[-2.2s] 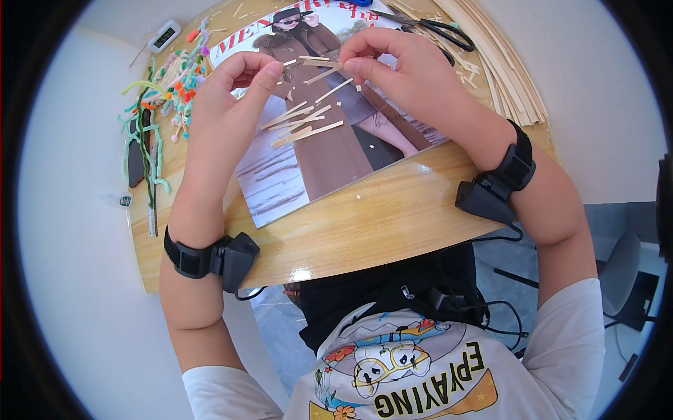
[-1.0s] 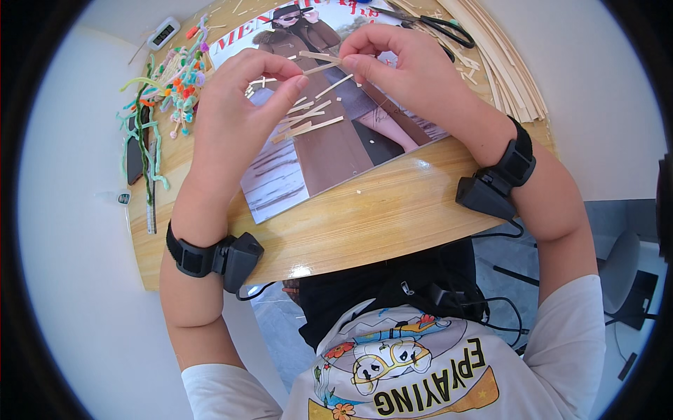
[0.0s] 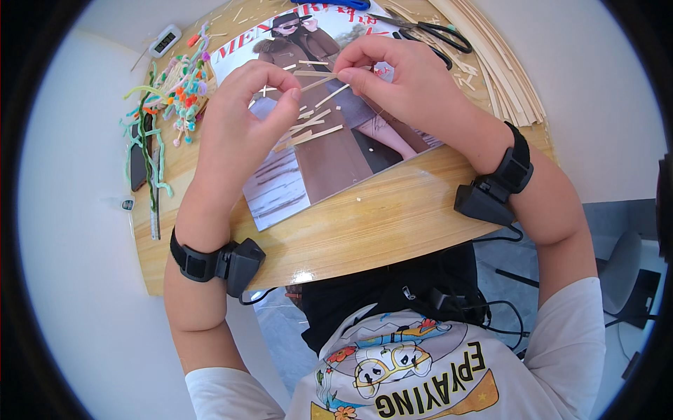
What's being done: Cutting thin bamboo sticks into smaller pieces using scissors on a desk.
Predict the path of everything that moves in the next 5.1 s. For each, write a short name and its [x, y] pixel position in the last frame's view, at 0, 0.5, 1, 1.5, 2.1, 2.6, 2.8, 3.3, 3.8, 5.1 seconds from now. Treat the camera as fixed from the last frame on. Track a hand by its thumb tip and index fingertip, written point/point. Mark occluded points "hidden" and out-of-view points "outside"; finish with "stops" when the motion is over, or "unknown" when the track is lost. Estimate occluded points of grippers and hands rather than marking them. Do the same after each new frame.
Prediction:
short flat bamboo strip: [313, 73] [329, 82] [338, 84] [338, 84] [338, 84] [338, 84] [338, 84] [338, 84] [338, 84] [346, 79]
thin pale bamboo strip: hidden hidden hidden [268, 91] [268, 91] [268, 91] [268, 91] [271, 91] [278, 87] [284, 84]
left hand: [292, 95]/[285, 90] [269, 85]/[265, 87] [276, 101]/[290, 92] [252, 97]/[247, 81] [231, 118]/[226, 108] [236, 106]/[231, 103] [249, 94]/[246, 79] [261, 91]/[259, 82] [261, 92]/[256, 87] [269, 91]/[268, 77]
right hand: [346, 79]/[341, 72] [346, 72]/[339, 61] [352, 67]/[346, 53] [380, 50]/[371, 36] [373, 75]/[363, 61] [373, 73]/[363, 61] [373, 73]/[363, 61] [372, 73]/[362, 60] [372, 73]/[363, 60] [363, 76]/[365, 66]

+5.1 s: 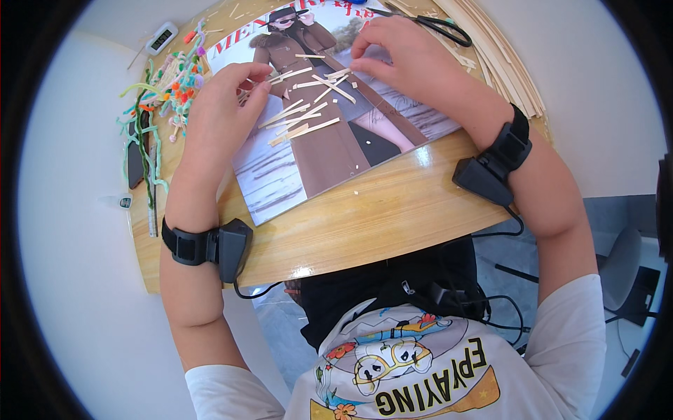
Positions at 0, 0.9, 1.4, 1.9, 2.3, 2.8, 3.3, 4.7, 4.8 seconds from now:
short flat bamboo strip: [342, 72] hidden hidden hidden [345, 70] [348, 69] [332, 58] [306, 77] [321, 71]
thin pale bamboo strip: [279, 78] [314, 66] [314, 68] [312, 75] [288, 78] [296, 72] stops
left hand: [264, 85]/[264, 71] [294, 78]/[287, 73] [293, 77]/[283, 75] [290, 78]/[286, 75] [272, 85]/[267, 84] [275, 95]/[263, 95] [287, 84]/[282, 71] [283, 81]/[276, 76] [296, 86]/[294, 81]
right hand: [359, 69]/[361, 59] [336, 74]/[337, 58] [340, 71]/[340, 64] [340, 81]/[337, 78] [417, 3]/outside [365, 62]/[367, 55] [360, 51]/[358, 52] [337, 87]/[328, 74] [345, 66]/[337, 58]

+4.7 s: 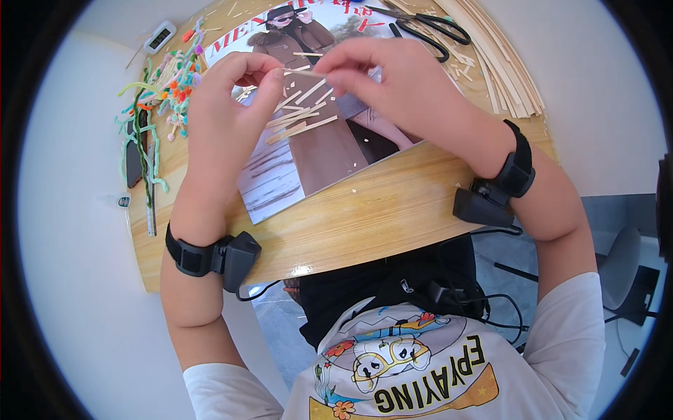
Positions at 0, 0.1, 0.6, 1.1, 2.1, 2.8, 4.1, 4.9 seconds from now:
short flat bamboo strip: [303, 72] [318, 66] [315, 67] [333, 46] [317, 73] [315, 76] [332, 76] hidden
left hand: [280, 76]/[273, 72] [293, 81]/[291, 77] [288, 83]/[287, 82] [255, 68]/[249, 68] [287, 84]/[288, 76] [265, 58]/[262, 54] [314, 93]/[314, 83] [274, 79]/[269, 73]
right hand: [334, 82]/[325, 70] [342, 61]/[334, 54] [345, 59]/[335, 54] [359, 37]/[352, 34] [345, 63]/[339, 55] [339, 69]/[334, 59] [347, 57]/[352, 49] [361, 42]/[356, 33]

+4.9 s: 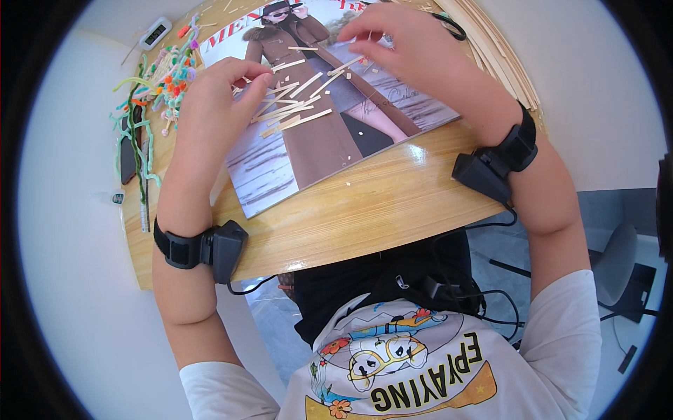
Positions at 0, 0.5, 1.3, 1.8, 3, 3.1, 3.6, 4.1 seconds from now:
splintery bamboo strip: [346, 65] [324, 82] [326, 90] [325, 83] [316, 74] [319, 76] [303, 66] [314, 73]
left hand: [266, 78]/[262, 72] [275, 83]/[271, 76] [327, 97]/[328, 91] [333, 97]/[327, 77] [301, 87]/[296, 78] [299, 88]/[294, 79] [293, 80]/[287, 73] [299, 83]/[294, 74]
right hand: [354, 41]/[349, 31] [335, 70]/[331, 68] [322, 72]/[333, 67] [328, 67]/[331, 58] [327, 69]/[323, 77] [332, 69]/[328, 75] outside/[398, 0] [337, 71]/[330, 58]

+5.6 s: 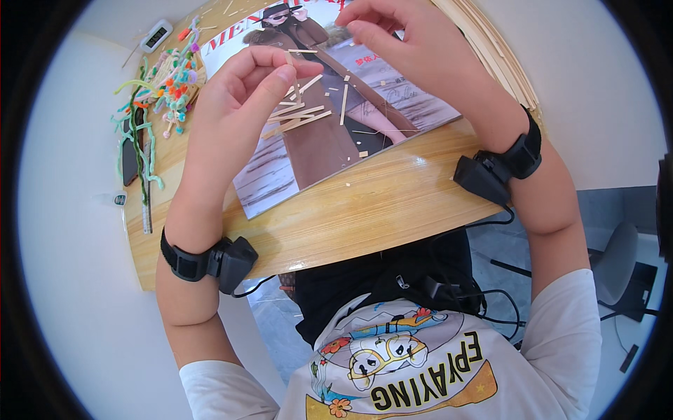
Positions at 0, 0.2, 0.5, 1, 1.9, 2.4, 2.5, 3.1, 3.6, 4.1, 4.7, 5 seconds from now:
splintery bamboo strip: [293, 76] [290, 75] [283, 65] [291, 67] [257, 79] hidden hidden hidden hidden hidden hidden hidden
narrow bamboo strip: [344, 105] [344, 105] [344, 105] [344, 105] [344, 105] [327, 98] [327, 97] [329, 101] [328, 102] [326, 101] [334, 98] [332, 98]
left hand: [290, 69]/[298, 70] [278, 67]/[284, 65] [266, 60]/[272, 55] [273, 58]/[281, 56] [248, 90]/[244, 71] [272, 97]/[270, 85] [273, 100]/[272, 89] [276, 92]/[272, 89] [275, 95]/[271, 92] [277, 97]/[273, 95] [255, 81]/[258, 68] [276, 90]/[278, 78]
right hand: [354, 29]/[352, 26] [320, 84]/[318, 78] [318, 93]/[316, 81] [328, 83]/[322, 76] [354, 70]/[346, 63] [345, 88]/[345, 82] [344, 87]/[342, 81] [346, 92]/[344, 86] [346, 95]/[344, 89] [345, 94]/[343, 88] [355, 70]/[348, 61] [350, 87]/[347, 81]

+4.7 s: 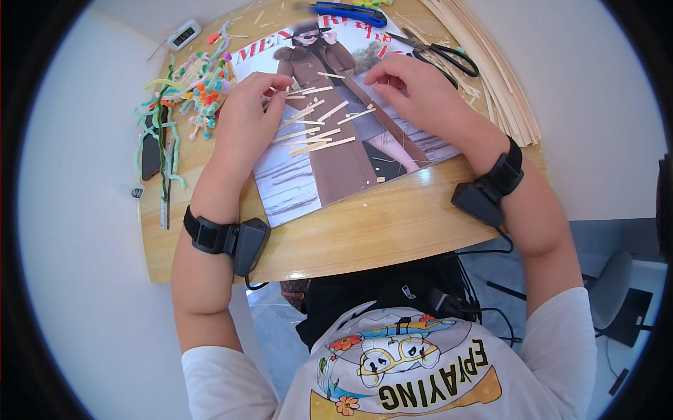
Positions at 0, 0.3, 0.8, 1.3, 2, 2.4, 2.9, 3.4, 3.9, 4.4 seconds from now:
narrow bamboo strip: [356, 115] [354, 115] [381, 74] [380, 57] [359, 74] [358, 76] stops
left hand: [284, 93]/[287, 81] [304, 104]/[305, 93] [316, 107]/[319, 95] [310, 105]/[316, 88] [292, 116]/[287, 109] [283, 101]/[281, 93] [300, 116]/[296, 109] [275, 93]/[276, 85] [284, 115]/[279, 104] [308, 138]/[302, 128]
right hand: [377, 91]/[371, 82] [373, 107]/[370, 101] [374, 84]/[373, 80] [379, 64]/[372, 68] [376, 81]/[366, 79] [373, 85]/[366, 84] stops

